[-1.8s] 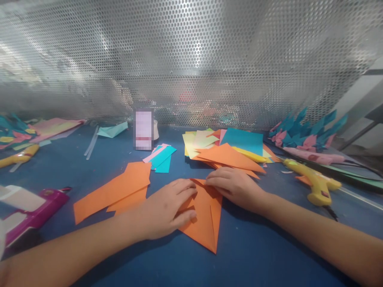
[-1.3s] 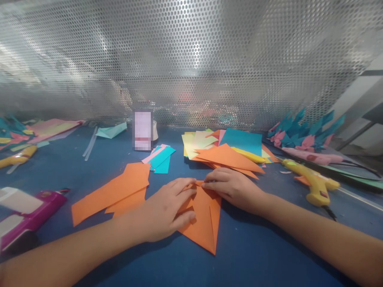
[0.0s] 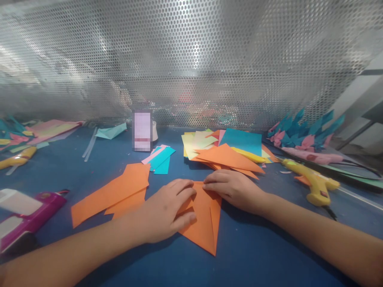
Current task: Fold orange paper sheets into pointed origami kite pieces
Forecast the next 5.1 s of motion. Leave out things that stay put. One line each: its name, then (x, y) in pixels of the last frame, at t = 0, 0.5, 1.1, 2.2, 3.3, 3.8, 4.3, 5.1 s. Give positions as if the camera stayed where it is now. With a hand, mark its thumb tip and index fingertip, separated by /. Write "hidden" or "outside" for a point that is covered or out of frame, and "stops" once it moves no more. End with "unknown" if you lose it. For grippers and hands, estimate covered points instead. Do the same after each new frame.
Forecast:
right hand: (213, 186)/(203, 190) (213, 186)/(203, 188) (213, 187)/(203, 189) (218, 185)/(200, 185) (207, 194)/(200, 192) (214, 197)/(202, 197) (208, 206)/(207, 204) (217, 182)/(211, 187)

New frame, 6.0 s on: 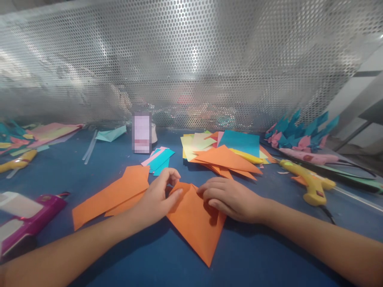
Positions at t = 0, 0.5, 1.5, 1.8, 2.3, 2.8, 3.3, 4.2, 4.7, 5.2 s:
left hand: (179, 187)/(179, 181) (175, 190)/(178, 179) (175, 195)/(178, 203) (174, 195)/(180, 202) (176, 197)/(177, 204) (178, 197)/(180, 203) (178, 200)/(183, 210) (176, 202)/(179, 206) (175, 202)/(174, 208) (175, 201)/(173, 209)
right hand: (209, 202)/(204, 206) (204, 201)/(198, 200) (203, 202)/(188, 189) stops

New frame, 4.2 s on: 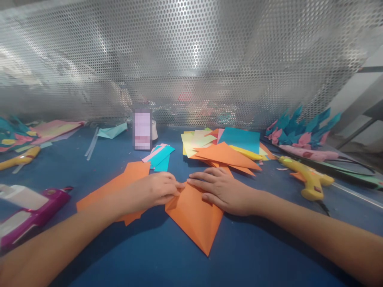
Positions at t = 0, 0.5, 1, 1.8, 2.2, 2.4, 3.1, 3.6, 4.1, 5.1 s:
left hand: (176, 195)/(178, 199) (174, 195)/(174, 201) (174, 194)/(173, 202) (174, 196)/(174, 201) (174, 196)/(179, 198) (172, 195)/(177, 202) (175, 194)/(167, 201) (175, 194)/(168, 193) (184, 198)/(183, 210) (185, 196)/(181, 208)
right hand: (202, 196)/(188, 182) (201, 195)/(188, 182) (201, 196)/(187, 181) (201, 195)/(192, 178) (201, 196)/(192, 181) (201, 197)/(190, 181) (200, 196)/(187, 182) (201, 196)/(188, 182) (201, 196)/(188, 184) (201, 196)/(190, 173)

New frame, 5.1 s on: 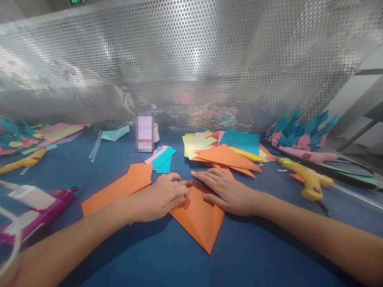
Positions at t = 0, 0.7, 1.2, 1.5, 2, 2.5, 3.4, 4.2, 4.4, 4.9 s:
orange folded origami paper: (198, 214) (198, 214) (199, 214) (200, 213) (201, 213) (200, 196) (197, 195) (197, 202) stops
left hand: (187, 195)/(183, 207) (187, 206)/(190, 200) (184, 217)/(187, 212) (187, 223)/(186, 201) (189, 220)/(184, 208) (186, 199)/(182, 195) (170, 190)/(183, 195) (196, 214)/(193, 183) (196, 221)/(194, 180) (197, 230)/(188, 201)
right hand: (202, 196)/(192, 174) (203, 197)/(191, 180) (204, 195)/(193, 180) (205, 195)/(195, 182) (208, 193)/(201, 184) (211, 180)/(202, 168) (220, 182)/(205, 187) (213, 191)/(205, 195) (214, 192)/(210, 200) (212, 221)/(202, 193)

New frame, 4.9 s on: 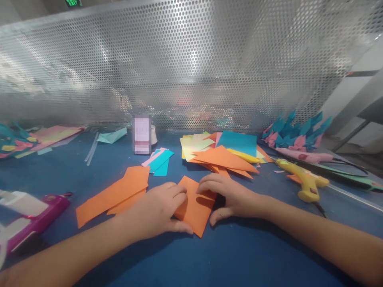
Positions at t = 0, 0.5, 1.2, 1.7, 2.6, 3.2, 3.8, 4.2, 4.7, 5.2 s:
orange folded origami paper: (194, 205) (194, 203) (188, 188) (187, 190) (186, 191) (189, 189) (188, 190) (190, 191) (192, 194) (193, 196)
left hand: (193, 235)/(185, 205) (191, 227)/(181, 210) (176, 192)/(176, 188) (168, 198)/(168, 205) (162, 198)/(169, 203) (168, 202)/(188, 204) (176, 187)/(181, 193) (182, 190)/(186, 190) (185, 196)/(186, 186) (184, 189)/(186, 191)
right hand: (209, 226)/(199, 196) (208, 218)/(200, 201) (206, 186)/(198, 185) (204, 188)/(196, 190) (209, 187)/(196, 190) (211, 196)/(193, 199) (208, 188)/(200, 192) (206, 190)/(196, 185) (203, 192)/(194, 178) (202, 190)/(198, 189)

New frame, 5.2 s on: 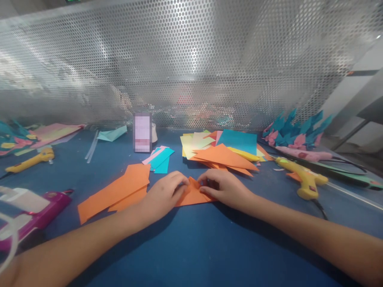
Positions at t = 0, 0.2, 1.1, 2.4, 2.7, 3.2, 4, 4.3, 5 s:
orange folded origami paper: (193, 193) (194, 193) (193, 193) (192, 191) (191, 191) (189, 191) (197, 193) (197, 194) (201, 189)
left hand: (185, 186)/(187, 188) (184, 188)/(186, 188) (185, 193)/(185, 201) (182, 203)/(191, 204) (171, 204)/(195, 205) (177, 205)/(187, 203) (194, 194)/(188, 199) (218, 173)/(225, 172) (226, 166)/(240, 171)
right hand: (202, 188)/(199, 186) (203, 188)/(201, 189) (204, 192)/(200, 195) (207, 200)/(201, 198) (209, 198)/(197, 197) (204, 203)/(201, 202) (210, 208)/(206, 207) (219, 208)/(212, 206) (221, 203)/(216, 202)

